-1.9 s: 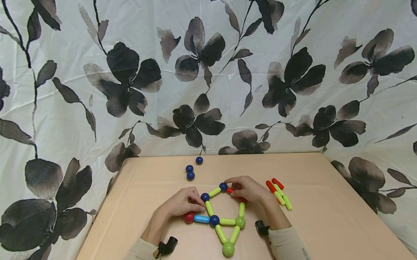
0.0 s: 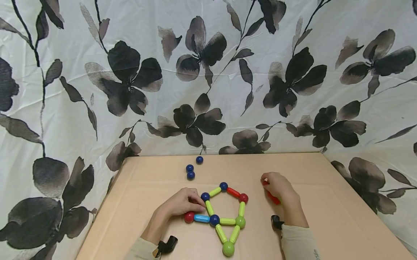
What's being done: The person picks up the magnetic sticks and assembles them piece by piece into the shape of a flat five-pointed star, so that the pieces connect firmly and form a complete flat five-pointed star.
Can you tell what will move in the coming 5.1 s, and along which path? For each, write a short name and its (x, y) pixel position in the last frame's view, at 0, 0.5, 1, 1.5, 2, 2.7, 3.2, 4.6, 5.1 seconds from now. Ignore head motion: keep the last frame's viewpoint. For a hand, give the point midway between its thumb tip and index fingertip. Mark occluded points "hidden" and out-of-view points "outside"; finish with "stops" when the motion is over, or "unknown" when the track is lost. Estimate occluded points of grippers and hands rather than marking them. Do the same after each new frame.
red magnetic stick: (266, 183) (265, 177) (263, 173) (260, 169) (206, 185) stops
red magnetic stick: (274, 199) (273, 199) (262, 206) stops
lime green magnetic stick: (277, 197) (272, 194) (266, 191) (261, 187) stops
right hand: (262, 185) (262, 177) (262, 179) (254, 170) (202, 183) (202, 183) (202, 185) (257, 198) (255, 205)

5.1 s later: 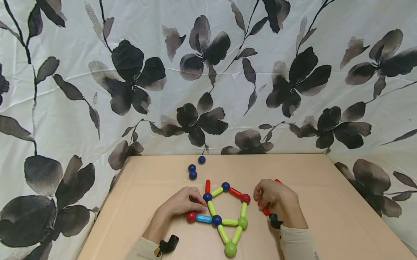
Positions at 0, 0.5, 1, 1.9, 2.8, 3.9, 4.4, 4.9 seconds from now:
red magnetic stick: (264, 209) (259, 191) (233, 174) (215, 180) stops
dark blue magnetic ball: (193, 175) (193, 175) (193, 175) (193, 175) (192, 175) (206, 174) stops
right hand: (258, 206) (254, 190) (229, 173) (211, 181) (192, 173) (202, 177) (207, 177) (237, 188)

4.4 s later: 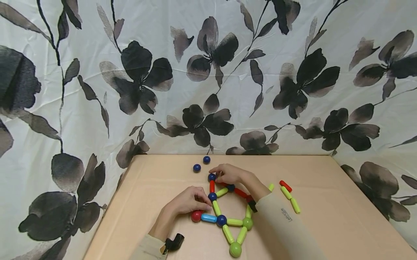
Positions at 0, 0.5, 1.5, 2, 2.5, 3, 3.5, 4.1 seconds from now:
magnetic stick and ball star assembly: (230, 213) (230, 213) (226, 210) (226, 210) (228, 214) (229, 215) (225, 208) (225, 206)
red magnetic stick: (221, 182) (221, 182) (214, 183) (213, 183) (216, 186) (217, 187) (206, 185) (205, 185)
dark blue magnetic ball: (212, 177) (212, 177) (203, 180) (203, 180) (205, 182) (207, 183) (195, 184) (193, 184)
right hand: (212, 177) (242, 189) (242, 196) (238, 209) (243, 216) (245, 223) (240, 210) (238, 201)

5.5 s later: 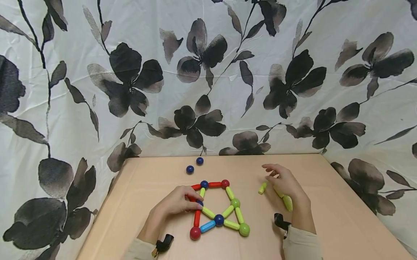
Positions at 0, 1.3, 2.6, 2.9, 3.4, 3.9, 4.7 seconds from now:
red magnetic stick: hidden (278, 183) (218, 172) (210, 172) (209, 174) stops
right hand: (264, 173) (272, 187) (217, 170) (209, 171) (207, 174) (210, 169) (240, 169)

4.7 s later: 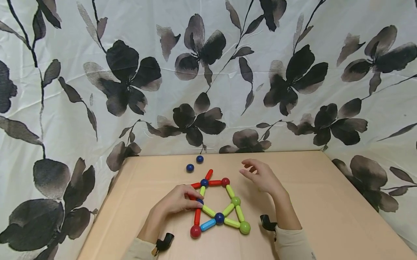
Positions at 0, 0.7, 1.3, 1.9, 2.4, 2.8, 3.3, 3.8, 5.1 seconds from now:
lime green magnetic stick: (263, 185) (262, 185) (253, 184) (237, 170) (224, 169) (218, 173) stops
dark blue magnetic ball: (190, 168) (190, 168) (190, 168) (190, 168) (190, 168) (190, 168) (190, 168) (190, 168) (208, 155)
right hand: (240, 169) (260, 183) (251, 185) (234, 171) (220, 168) (215, 173) (214, 174) (207, 164) (203, 160)

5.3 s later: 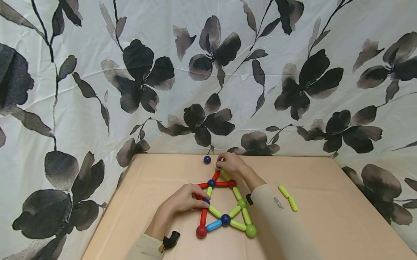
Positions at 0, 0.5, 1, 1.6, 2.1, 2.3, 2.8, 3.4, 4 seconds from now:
red magnetic stick: (199, 197) (199, 197) (199, 197) (199, 197) (203, 206) (204, 209) (207, 218) (211, 224) (211, 223)
red magnetic stick: (203, 186) (203, 186) (203, 186) (204, 185) (202, 196) (201, 200) (199, 210) (201, 215) (201, 215)
red magnetic stick: (216, 176) (216, 176) (216, 176) (217, 176) (205, 177) (199, 184) (198, 190) (197, 196) (196, 194)
lime green magnetic stick: (225, 176) (225, 176) (225, 176) (226, 176) (214, 173) (205, 177) (204, 180) (200, 184) (200, 183)
dark blue magnetic ball: hidden hidden hidden hidden hidden hidden (195, 221) (198, 229) (198, 228)
dark blue magnetic ball: (220, 161) (220, 168) (220, 168) (221, 168) (206, 168) (195, 177) (193, 179) (189, 183) (188, 182)
left hand: (208, 204) (208, 204) (208, 204) (209, 203) (210, 209) (214, 215) (208, 201) (206, 204) (206, 203)
right hand: (216, 164) (218, 169) (222, 168) (227, 219) (232, 212) (236, 202) (231, 197) (231, 195) (249, 179)

